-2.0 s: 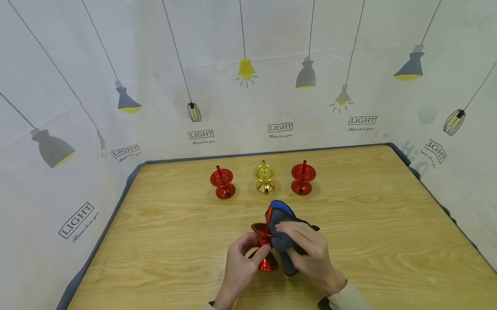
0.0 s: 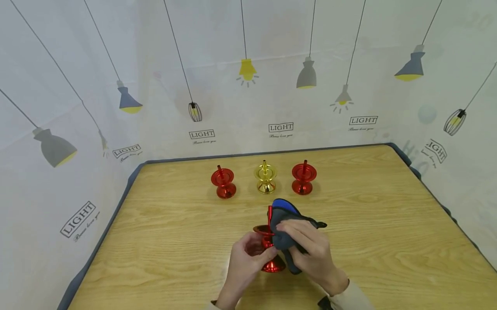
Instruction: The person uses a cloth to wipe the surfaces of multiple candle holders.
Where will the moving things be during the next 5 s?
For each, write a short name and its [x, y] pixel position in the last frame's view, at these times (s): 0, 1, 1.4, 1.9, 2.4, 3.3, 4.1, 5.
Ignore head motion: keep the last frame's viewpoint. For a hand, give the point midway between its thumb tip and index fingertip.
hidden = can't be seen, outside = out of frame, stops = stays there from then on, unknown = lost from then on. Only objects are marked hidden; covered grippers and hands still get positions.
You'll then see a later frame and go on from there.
gray and blue cloth: [290, 232] [286, 234] [287, 233] [283, 237] [286, 232] [288, 232] [279, 240] [281, 235]

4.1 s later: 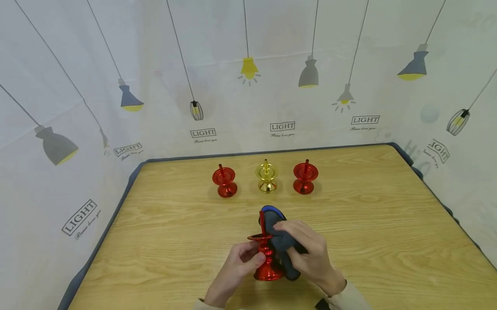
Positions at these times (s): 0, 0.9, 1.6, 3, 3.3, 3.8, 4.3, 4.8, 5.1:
red metallic candle holder: [265, 251] [266, 247] [258, 236] [257, 233] [258, 235] stops
gray and blue cloth: [281, 239] [282, 235] [280, 255] [274, 258] [274, 260] [278, 259] stops
left hand: [269, 242] [268, 237] [260, 230] stops

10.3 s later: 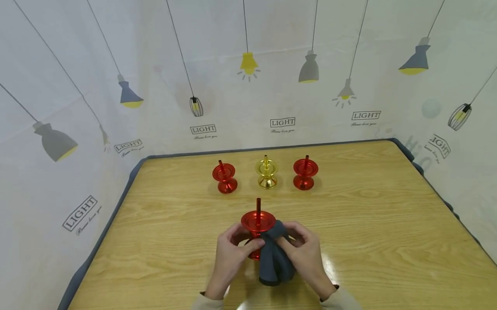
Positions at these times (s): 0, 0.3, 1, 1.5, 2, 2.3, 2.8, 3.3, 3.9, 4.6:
red metallic candle holder: [257, 232] [258, 233] [259, 230] [259, 233] [260, 230] [260, 229] [259, 228] [258, 229] [233, 226] [189, 192]
gray and blue cloth: [276, 254] [279, 254] [276, 253] [280, 254] [278, 253] [279, 251] [276, 250] [279, 250] [275, 250] [302, 250]
left hand: [261, 228] [261, 228] [262, 228] [260, 228] [265, 228] [262, 226] [263, 225] [259, 224] [236, 221] [193, 190]
right hand: [274, 227] [275, 227] [274, 226] [276, 227] [276, 226] [276, 225] [274, 224] [274, 223] [272, 224] [298, 224]

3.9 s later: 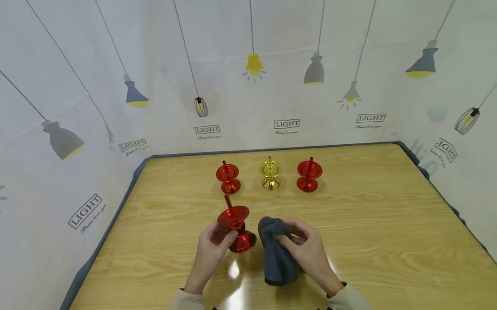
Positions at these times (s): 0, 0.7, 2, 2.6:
red metallic candle holder: [237, 226] [192, 192] [189, 184] [189, 184]
gray and blue cloth: [279, 251] [305, 252] [393, 220] [355, 222]
left hand: [239, 222] [196, 190] [183, 198] [231, 215]
right hand: [276, 226] [302, 226] [377, 196] [326, 206]

